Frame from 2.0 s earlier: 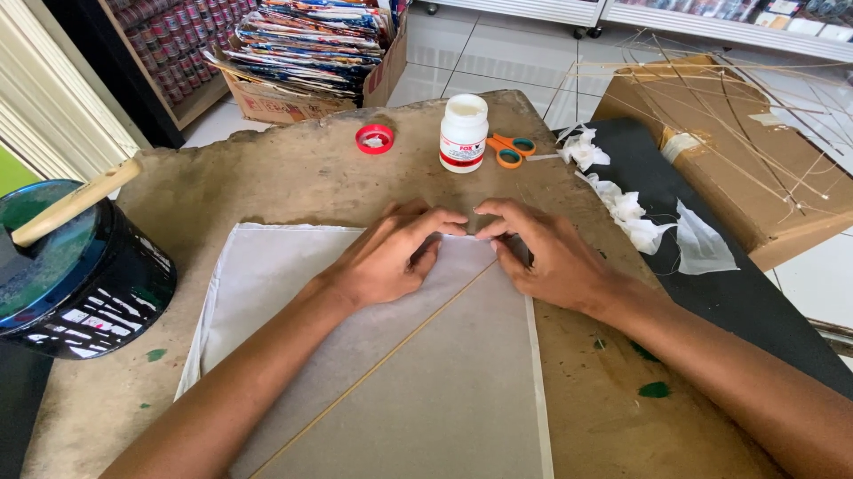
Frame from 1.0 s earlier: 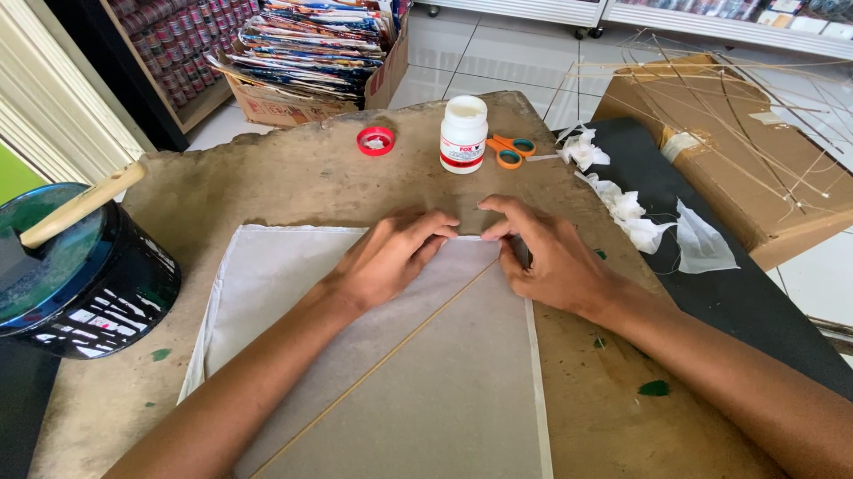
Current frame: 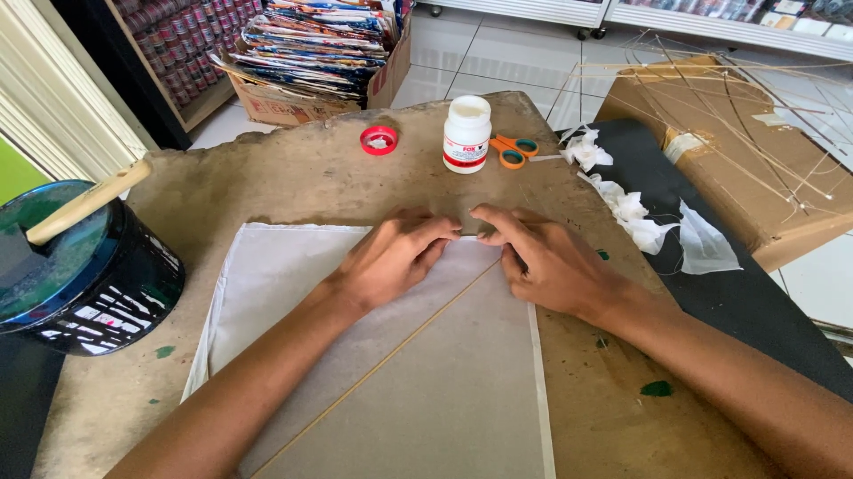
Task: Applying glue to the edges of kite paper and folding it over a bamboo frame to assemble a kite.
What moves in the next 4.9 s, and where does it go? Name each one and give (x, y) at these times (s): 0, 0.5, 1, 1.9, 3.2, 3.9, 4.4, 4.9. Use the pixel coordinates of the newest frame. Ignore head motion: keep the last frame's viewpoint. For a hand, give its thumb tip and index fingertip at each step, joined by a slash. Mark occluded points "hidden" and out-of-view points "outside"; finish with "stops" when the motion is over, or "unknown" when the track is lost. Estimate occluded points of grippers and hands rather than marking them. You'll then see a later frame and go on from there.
left hand: (447, 235)/(452, 243) (446, 241)/(452, 237) (430, 245)/(449, 227) (418, 248)/(433, 218) (401, 244)/(421, 235) (401, 245)/(421, 231) (404, 252)/(426, 225) (359, 258)/(377, 226)
right hand: (507, 248)/(473, 211) (507, 246)/(464, 208) (506, 242)/(461, 204) (485, 255)/(438, 204) (493, 263)/(425, 219) (497, 260)/(434, 216) (484, 260)/(463, 203) (521, 263)/(482, 218)

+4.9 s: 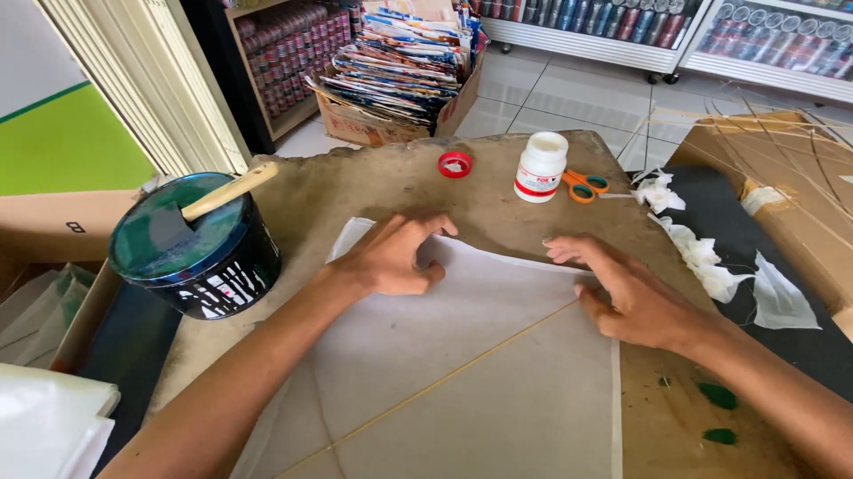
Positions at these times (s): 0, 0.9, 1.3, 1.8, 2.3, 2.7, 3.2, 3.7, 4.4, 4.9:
left hand: (433, 267)/(450, 240) (423, 248)/(432, 240) (424, 254)/(437, 235) (439, 292)/(445, 263) (426, 269)/(436, 233) (418, 263)/(435, 229) (426, 286)/(442, 255) (432, 292)/(444, 256) (436, 282)/(447, 252) (439, 263)/(464, 236)
right hand: (584, 291)/(550, 244) (477, 268)/(462, 225) (460, 259)/(455, 213) (462, 251)/(452, 212) (462, 248)/(454, 215) (462, 249)/(453, 215) (463, 247)/(456, 215) (466, 250)/(461, 208) (488, 264)/(476, 218) (500, 265)/(484, 229)

